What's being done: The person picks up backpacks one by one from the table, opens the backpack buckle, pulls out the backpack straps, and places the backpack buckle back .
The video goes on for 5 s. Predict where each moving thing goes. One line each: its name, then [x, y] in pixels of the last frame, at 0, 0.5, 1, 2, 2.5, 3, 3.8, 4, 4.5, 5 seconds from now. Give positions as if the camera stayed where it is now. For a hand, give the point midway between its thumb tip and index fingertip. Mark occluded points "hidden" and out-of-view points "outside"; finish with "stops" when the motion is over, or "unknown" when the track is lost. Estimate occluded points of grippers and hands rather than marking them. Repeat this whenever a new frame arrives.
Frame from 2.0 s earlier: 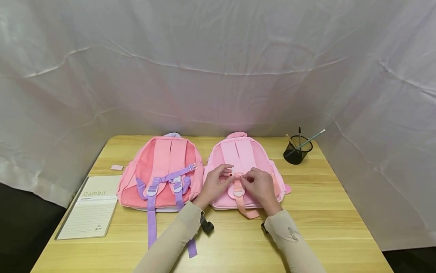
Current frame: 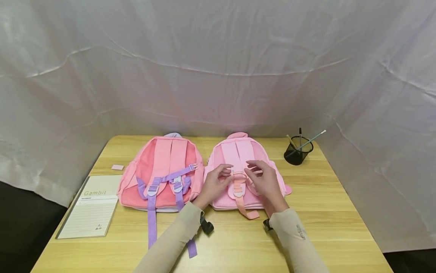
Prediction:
right hand: [246, 168] [242, 172] [238, 171] [240, 175] [243, 176] [241, 175] [243, 172] [239, 170] [237, 171] [235, 171]

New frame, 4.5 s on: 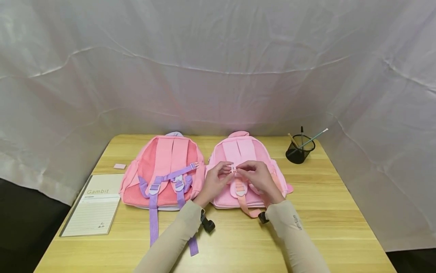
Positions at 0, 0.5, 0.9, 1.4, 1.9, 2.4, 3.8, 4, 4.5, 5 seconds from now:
left hand: [235, 169] [236, 169] [236, 169] [235, 169] [235, 168] [234, 169] [232, 169] [232, 169] [233, 165] [235, 153]
right hand: [238, 170] [236, 170] [236, 170] [242, 172] [241, 172] [244, 173] [245, 174] [244, 174] [245, 173] [248, 169]

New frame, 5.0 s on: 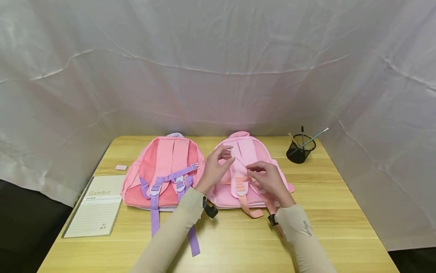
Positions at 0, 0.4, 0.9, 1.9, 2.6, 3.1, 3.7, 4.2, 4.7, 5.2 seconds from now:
light pink backpack's chest strap with buckle: [240, 167] [235, 163] [232, 165] stops
left hand: [235, 153] [230, 145] [223, 148] [217, 159] [217, 159] [218, 160] [219, 160] [212, 157] [180, 166] [172, 166]
right hand: [249, 169] [257, 164] [265, 162] [265, 166] stops

